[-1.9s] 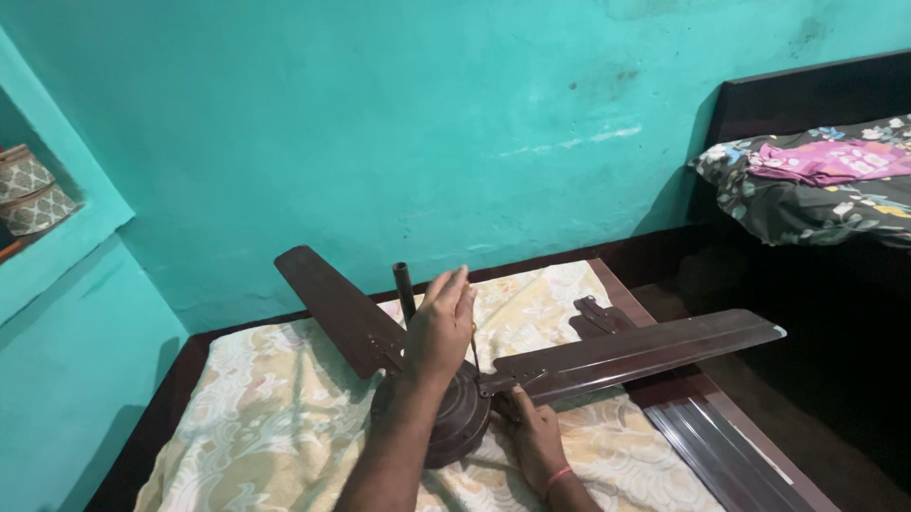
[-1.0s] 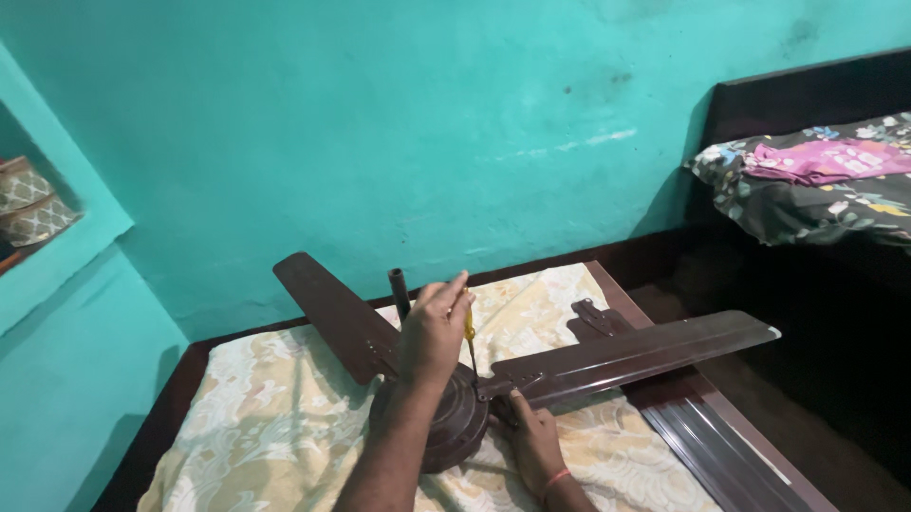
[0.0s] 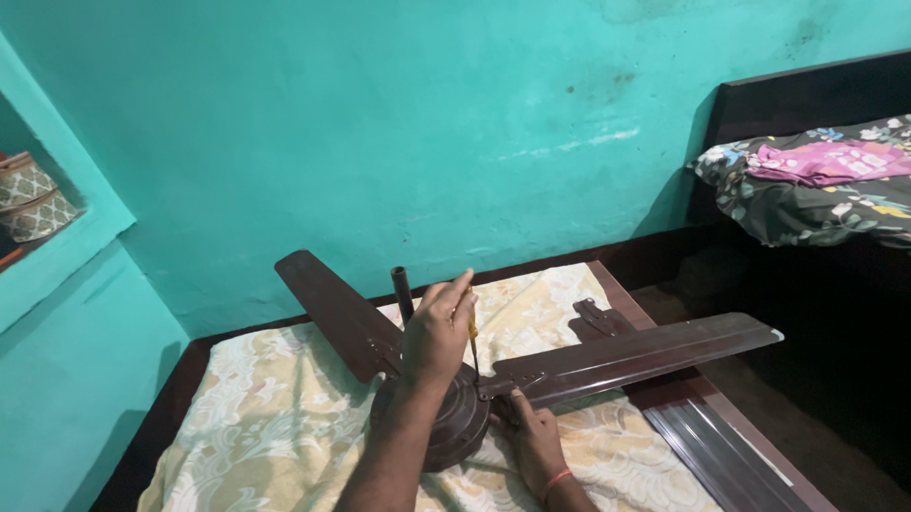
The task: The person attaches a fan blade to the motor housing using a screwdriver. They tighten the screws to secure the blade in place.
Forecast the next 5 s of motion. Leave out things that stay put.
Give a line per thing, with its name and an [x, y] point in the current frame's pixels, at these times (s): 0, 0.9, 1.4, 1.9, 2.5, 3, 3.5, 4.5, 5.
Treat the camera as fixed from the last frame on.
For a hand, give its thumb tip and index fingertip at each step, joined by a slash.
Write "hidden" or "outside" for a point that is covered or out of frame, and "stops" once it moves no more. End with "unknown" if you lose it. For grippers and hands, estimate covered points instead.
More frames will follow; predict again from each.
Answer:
right hand: [517, 392]/[494, 395] [517, 391]/[494, 393] [516, 391]/[494, 390] [515, 391]/[495, 389] [516, 392]/[498, 392] [516, 391]/[495, 392] [520, 391]/[495, 391] [490, 382]/[482, 374] [489, 383]/[484, 377]

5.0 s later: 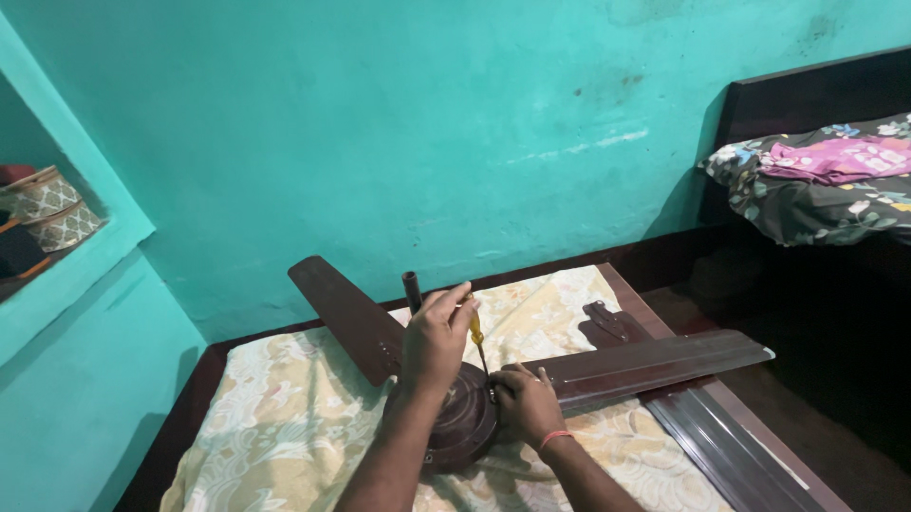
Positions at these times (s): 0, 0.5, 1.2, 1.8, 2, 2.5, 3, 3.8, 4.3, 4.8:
left hand: [473, 302]/[465, 285] [471, 308]/[466, 287] [468, 305]/[465, 286] [462, 301]/[461, 281] [467, 303]/[462, 281] [466, 303]/[460, 285] [468, 310]/[465, 289] [470, 308]/[467, 287] [464, 302]/[462, 278] [454, 308]/[450, 286]

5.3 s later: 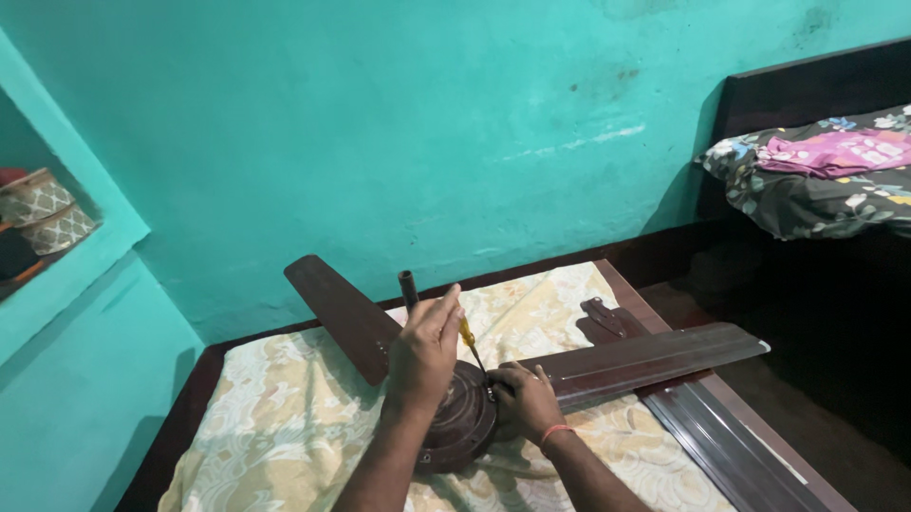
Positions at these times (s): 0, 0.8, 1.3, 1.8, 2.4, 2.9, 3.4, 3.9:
yellow-handled screwdriver: [468, 337] [470, 337] [471, 340] [464, 340] [415, 406] [385, 417] hidden hidden
left hand: [456, 312]/[453, 290] [459, 313]/[454, 290] [464, 322]/[462, 299] [451, 322]/[446, 297] [398, 383]/[394, 352] [362, 389]/[359, 359] [400, 382]/[395, 357] [417, 399]/[410, 378]
right hand: [494, 388]/[488, 375] [494, 383]/[492, 377] [492, 379]/[491, 373] [494, 376]/[493, 370] [513, 509]/[513, 504] [541, 475]/[532, 449] [569, 433]/[546, 355] [582, 427]/[552, 337]

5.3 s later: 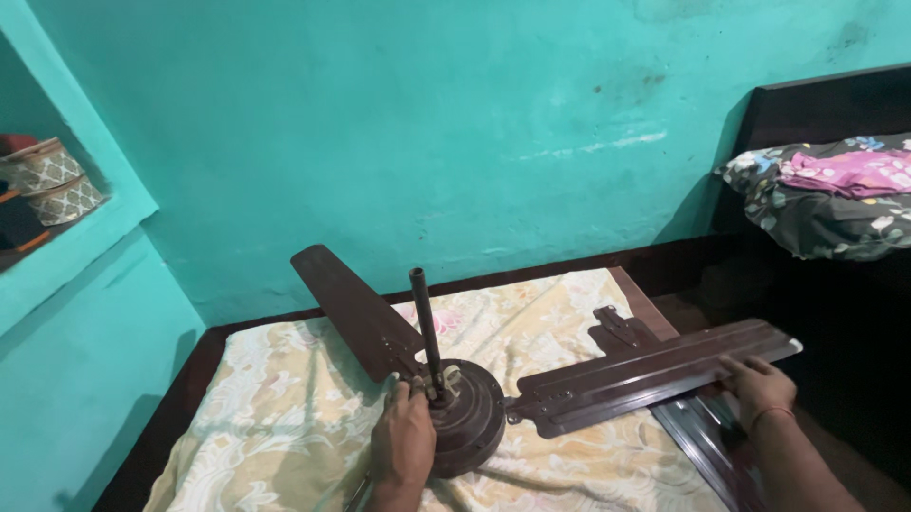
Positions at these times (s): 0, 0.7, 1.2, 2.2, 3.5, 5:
yellow-handled screwdriver: [356, 494] [360, 487] [360, 483] [356, 489] [403, 390] [361, 387]
brown fan blade: [655, 375] [707, 360] [752, 399] [710, 424] [705, 416] [705, 416]
fan motor housing with rod and attached blade: [450, 415] [449, 414] [447, 412] [443, 418] [441, 414] [429, 420]
left hand: [419, 402]/[417, 382] [417, 401]/[415, 380] [417, 402]/[418, 396] [416, 402]/[415, 393] [402, 401]/[396, 382] [365, 393]/[354, 378]
right hand: [723, 357]/[741, 353] [790, 366]/[780, 368] [815, 440]/[809, 453] [773, 479]/[736, 488] [504, 397]/[497, 392] [487, 412]/[480, 418]

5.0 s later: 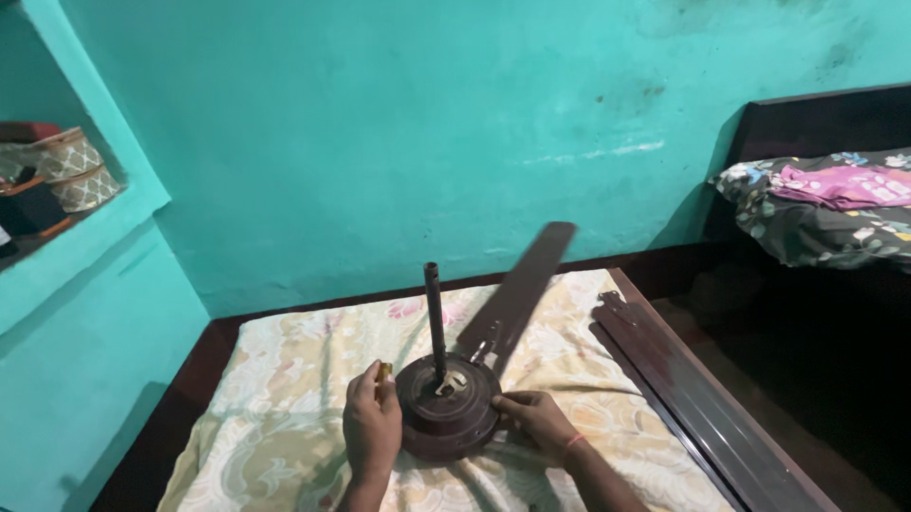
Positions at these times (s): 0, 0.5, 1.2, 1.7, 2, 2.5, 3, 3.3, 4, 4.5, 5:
yellow-handled screwdriver: [384, 373] [390, 367] [438, 373] [460, 337] [468, 328] [476, 329] stops
left hand: [388, 378]/[377, 365] [394, 370]/[383, 350] [434, 348]/[428, 321] [452, 315]/[448, 294] [458, 307]/[454, 285] [468, 310]/[465, 289] [471, 309]/[469, 287] stops
right hand: [499, 402]/[492, 408] [545, 371]/[524, 393] [550, 384]/[531, 383] [527, 388]/[509, 389] [525, 389]/[507, 392] stops

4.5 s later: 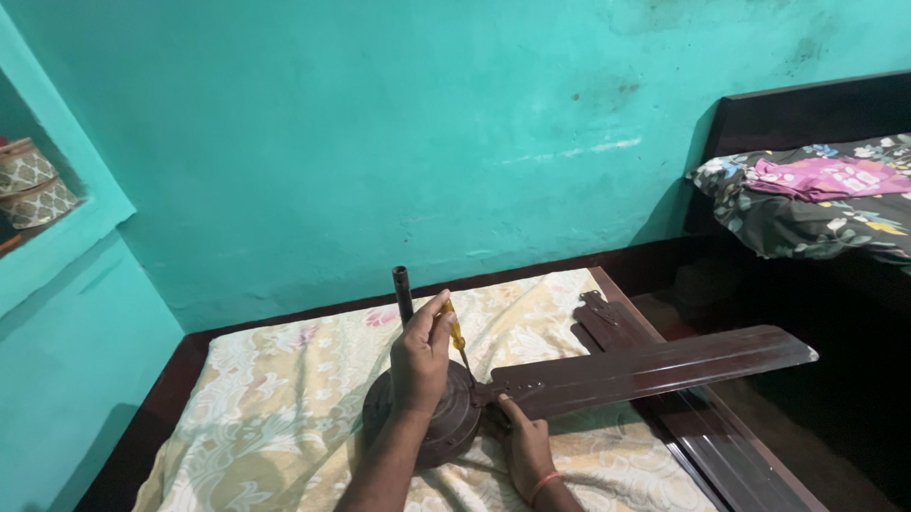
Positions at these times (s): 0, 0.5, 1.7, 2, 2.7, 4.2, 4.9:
left hand: [448, 315]/[444, 293] [451, 317]/[447, 294] [471, 311]/[474, 285] [470, 308]/[469, 284] [461, 306]/[460, 276] stops
right hand: [503, 399]/[489, 399] [502, 399]/[486, 403] [503, 401]/[487, 410] [502, 399]/[485, 408] [501, 400]/[485, 411] [549, 389]/[504, 384] [549, 389]/[506, 384]

